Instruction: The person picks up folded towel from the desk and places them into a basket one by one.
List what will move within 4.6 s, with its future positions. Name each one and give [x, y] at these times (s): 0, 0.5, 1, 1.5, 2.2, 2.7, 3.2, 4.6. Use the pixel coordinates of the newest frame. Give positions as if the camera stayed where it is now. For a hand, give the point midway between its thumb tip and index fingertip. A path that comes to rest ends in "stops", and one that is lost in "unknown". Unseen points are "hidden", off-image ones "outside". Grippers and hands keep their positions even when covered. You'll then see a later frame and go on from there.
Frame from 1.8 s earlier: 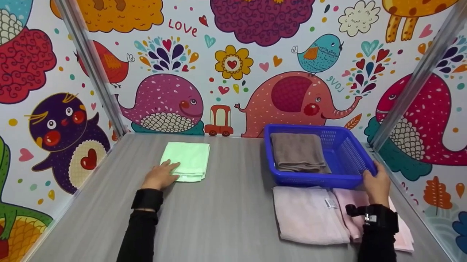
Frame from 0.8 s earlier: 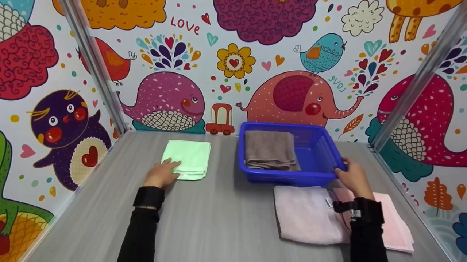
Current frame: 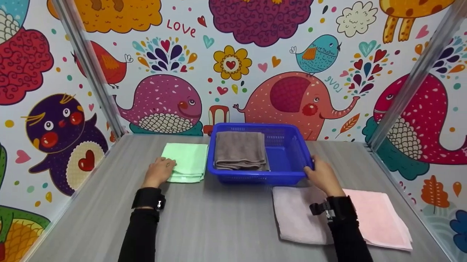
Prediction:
green folded towel: [185, 162] [183, 173] [183, 212] [234, 216] [246, 216] [247, 218] [248, 217] [280, 148]
left hand: [175, 168] [172, 184] [167, 223] [219, 228] [228, 216] [228, 221] [229, 219] [272, 160]
right hand: [308, 165] [307, 164] [308, 164] [308, 163] [260, 205] [263, 208] [263, 204] [295, 155]

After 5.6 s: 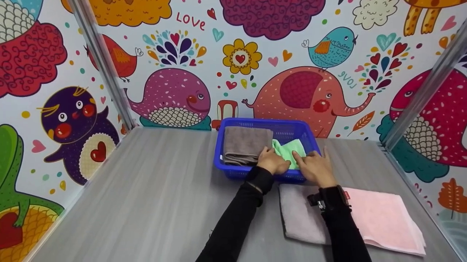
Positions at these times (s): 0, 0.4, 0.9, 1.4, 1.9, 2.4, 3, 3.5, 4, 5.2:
pale lilac towel with tag: [304, 215] [304, 215] [304, 215] [304, 215] [304, 215] [304, 215] [299, 217] [270, 220] [272, 220] [275, 221]
left hand: [286, 166] [287, 164] [286, 159] [257, 165] [255, 167] [254, 166] [255, 167] [255, 167] [256, 180] [265, 217]
right hand: [296, 160] [294, 157] [299, 153] [310, 153] [323, 165] [323, 202] [303, 213] [276, 215] [282, 210] [285, 209]

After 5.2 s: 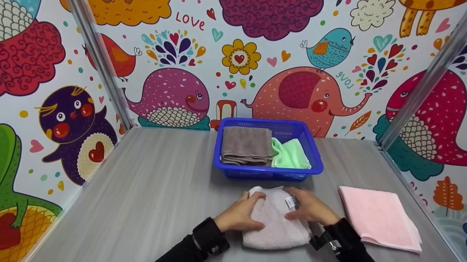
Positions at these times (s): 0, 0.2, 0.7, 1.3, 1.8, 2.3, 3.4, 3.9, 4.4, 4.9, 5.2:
pale lilac towel with tag: [276, 218] [275, 218] [277, 219] [277, 206] [280, 196] [284, 170] [287, 145] [285, 148] stops
left hand: [265, 215] [265, 216] [268, 214] [268, 207] [270, 196] [274, 170] [277, 156] [281, 159] [284, 163] [284, 164] [284, 158]
right hand: [285, 208] [285, 208] [286, 204] [288, 190] [293, 180] [300, 158] [301, 147] [297, 150] stops

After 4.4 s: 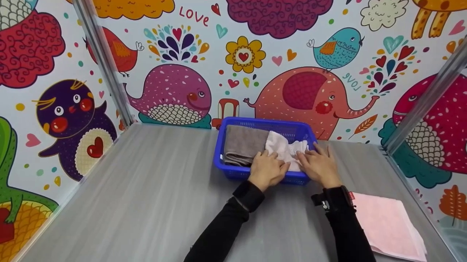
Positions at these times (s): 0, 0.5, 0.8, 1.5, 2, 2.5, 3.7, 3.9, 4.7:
pink folded towel: [385, 225] [385, 225] [385, 225] [385, 225] [364, 221] [308, 218] [265, 216] [265, 217] [268, 224]
left hand: [286, 166] [286, 166] [286, 160] [256, 160] [256, 161] [256, 161] [250, 214] [249, 217] [252, 219]

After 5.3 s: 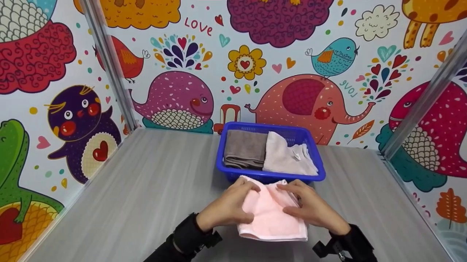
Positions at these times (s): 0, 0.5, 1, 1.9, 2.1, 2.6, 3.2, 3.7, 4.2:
pink folded towel: [271, 210] [268, 189] [265, 162] [282, 151] [289, 150] [291, 152] [287, 152] stops
left hand: [255, 208] [253, 187] [252, 160] [268, 153] [274, 154] [280, 158] [279, 164] stops
right hand: [279, 201] [282, 182] [281, 158] [299, 150] [307, 150] [311, 151] [303, 157] [299, 162] [299, 162]

